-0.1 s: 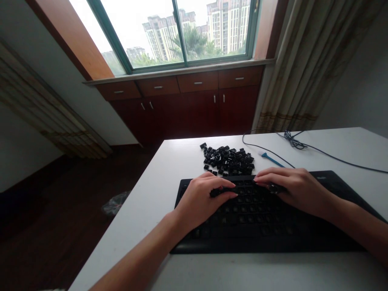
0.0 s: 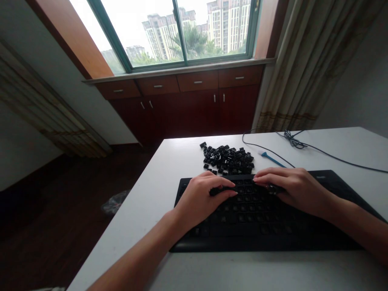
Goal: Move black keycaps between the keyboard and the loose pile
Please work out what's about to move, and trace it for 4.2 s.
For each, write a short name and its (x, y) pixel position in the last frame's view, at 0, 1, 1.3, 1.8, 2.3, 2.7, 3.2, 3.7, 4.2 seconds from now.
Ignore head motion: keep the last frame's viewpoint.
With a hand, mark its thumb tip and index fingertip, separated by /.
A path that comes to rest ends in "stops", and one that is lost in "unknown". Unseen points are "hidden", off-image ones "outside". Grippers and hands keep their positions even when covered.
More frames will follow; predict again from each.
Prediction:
handful of black keycaps: (275, 189) (285, 212) (280, 211) (281, 205) (289, 195) (268, 223) (308, 189) (312, 192) (312, 197)
left hand: (236, 194)/(236, 187) (239, 196)/(242, 182) (203, 159)/(203, 158) (199, 159)/(200, 159) (200, 160)/(201, 160) stops
right hand: (279, 186)/(257, 184) (271, 205)/(259, 202) (268, 207)/(257, 205) (269, 202)/(256, 196) (270, 194)/(263, 188) (263, 216)/(249, 215) (281, 181)/(271, 172) (291, 184)/(276, 177) (294, 185)/(276, 178)

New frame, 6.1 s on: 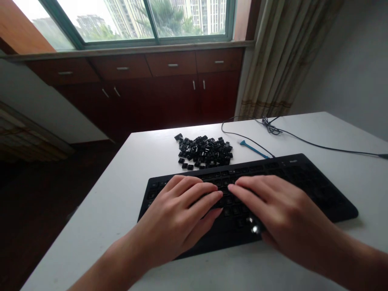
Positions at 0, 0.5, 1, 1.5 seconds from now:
handful of black keycaps: (255, 226) (264, 213) (279, 191) (247, 171)
left hand: (214, 210)/(226, 197) (202, 202)/(214, 189) (169, 160)/(170, 158) (170, 160)/(171, 160)
right hand: (261, 208)/(231, 192) (250, 247)/(222, 233) (237, 177)/(276, 220) (194, 173)/(226, 204)

